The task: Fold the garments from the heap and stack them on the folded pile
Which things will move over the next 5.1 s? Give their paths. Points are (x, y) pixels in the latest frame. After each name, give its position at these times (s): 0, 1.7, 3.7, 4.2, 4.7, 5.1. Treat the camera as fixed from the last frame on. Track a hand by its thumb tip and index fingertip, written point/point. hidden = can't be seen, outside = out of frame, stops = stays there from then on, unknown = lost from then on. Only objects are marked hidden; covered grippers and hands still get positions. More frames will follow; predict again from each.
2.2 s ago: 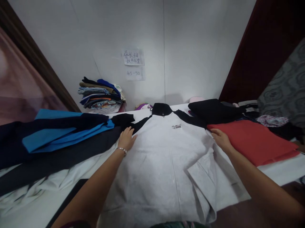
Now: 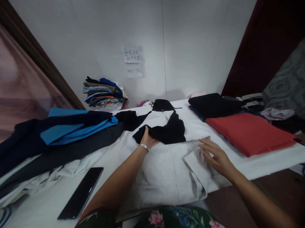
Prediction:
white jacket with black sleeves: (164, 155) (161, 152) (162, 145) (161, 144) (163, 144) (164, 147)
right hand: (202, 153)/(197, 147) (168, 161)/(165, 160) (175, 109)/(176, 107) (185, 134)/(185, 127) (199, 164)/(195, 154) (193, 186)/(187, 167)

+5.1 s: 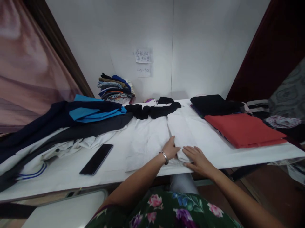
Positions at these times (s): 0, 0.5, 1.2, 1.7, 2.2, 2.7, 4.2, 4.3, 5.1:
left hand: (178, 148)/(173, 136) (144, 132)/(142, 128) (133, 124)/(132, 125) (140, 115)/(138, 109) (136, 104)/(137, 103) (150, 140)/(155, 139) (178, 147)/(182, 145) (182, 148)/(185, 147) (182, 136)/(180, 129)
right hand: (185, 163)/(181, 150) (180, 150)/(177, 139) (175, 154)/(173, 144) (176, 138)/(176, 131) (176, 140)/(176, 133) (175, 139)/(176, 133) (172, 106)/(172, 109) (174, 107)/(174, 108) (178, 111)/(179, 108)

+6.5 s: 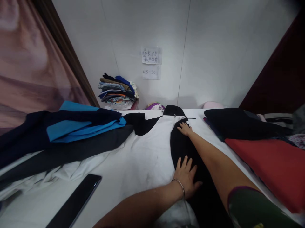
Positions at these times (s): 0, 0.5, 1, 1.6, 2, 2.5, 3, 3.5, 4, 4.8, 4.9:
white jacket with black sleeves: (169, 160) (170, 160) (171, 161) (170, 162) (170, 163) (169, 166) (167, 166) (169, 164) (170, 162) (168, 160) (168, 160)
left hand: (204, 184)/(197, 166) (201, 181)/(196, 166) (196, 186)/(193, 169) (188, 199)/(188, 184) (179, 200)/(179, 182) (163, 195)/(161, 175) (162, 195)/(161, 175) (169, 183)/(166, 168) (191, 179)/(185, 161) stops
right hand: (178, 127)/(179, 124) (195, 163)/(192, 154) (214, 216)/(206, 193) (223, 193)/(223, 176) (219, 189)/(217, 168) (217, 187)/(212, 170) (190, 179)/(188, 164) (185, 152)/(185, 143) (182, 142)/(183, 136) (177, 128)/(180, 125) (178, 131)/(180, 128)

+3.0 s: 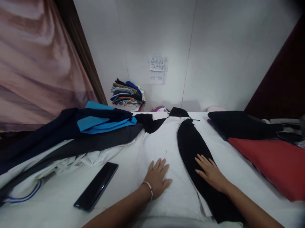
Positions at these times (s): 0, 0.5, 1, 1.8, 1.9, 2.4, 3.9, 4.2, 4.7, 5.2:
left hand: (171, 180)/(169, 165) (177, 170)/(174, 159) (196, 169)/(190, 155) (198, 169)/(191, 156) (198, 169)/(191, 156) (196, 169)/(192, 157) (139, 110)/(140, 111) (159, 117)/(158, 121) (155, 162)/(157, 156) (147, 181)/(148, 173)
right hand: (196, 170)/(194, 158) (190, 147)/(190, 139) (188, 139)/(188, 133) (182, 127)/(185, 125) (183, 129)/(185, 127) (188, 149)/(188, 142) (188, 149)/(188, 142) (188, 149)/(188, 142) (189, 148)/(189, 143) (191, 146)/(189, 138)

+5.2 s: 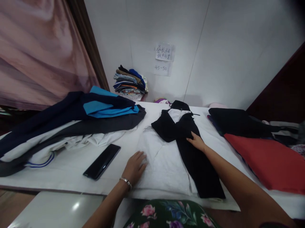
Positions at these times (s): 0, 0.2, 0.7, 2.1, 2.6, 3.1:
right hand: (187, 138)/(187, 130) (190, 134)/(189, 125) (175, 123)/(172, 122) (243, 132)/(241, 137) (205, 137)/(205, 130) (184, 126)/(182, 121)

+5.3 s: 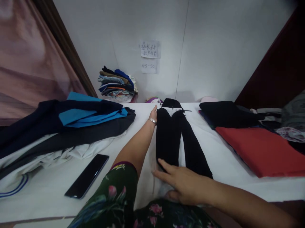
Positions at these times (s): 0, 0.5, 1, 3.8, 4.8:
white jacket with black sleeves: (175, 149) (173, 140) (173, 141) (174, 143) (176, 147)
right hand: (170, 197)/(153, 170) (171, 173)/(162, 155) (173, 188)/(162, 163) (180, 129)/(181, 130) (182, 130)/(183, 127)

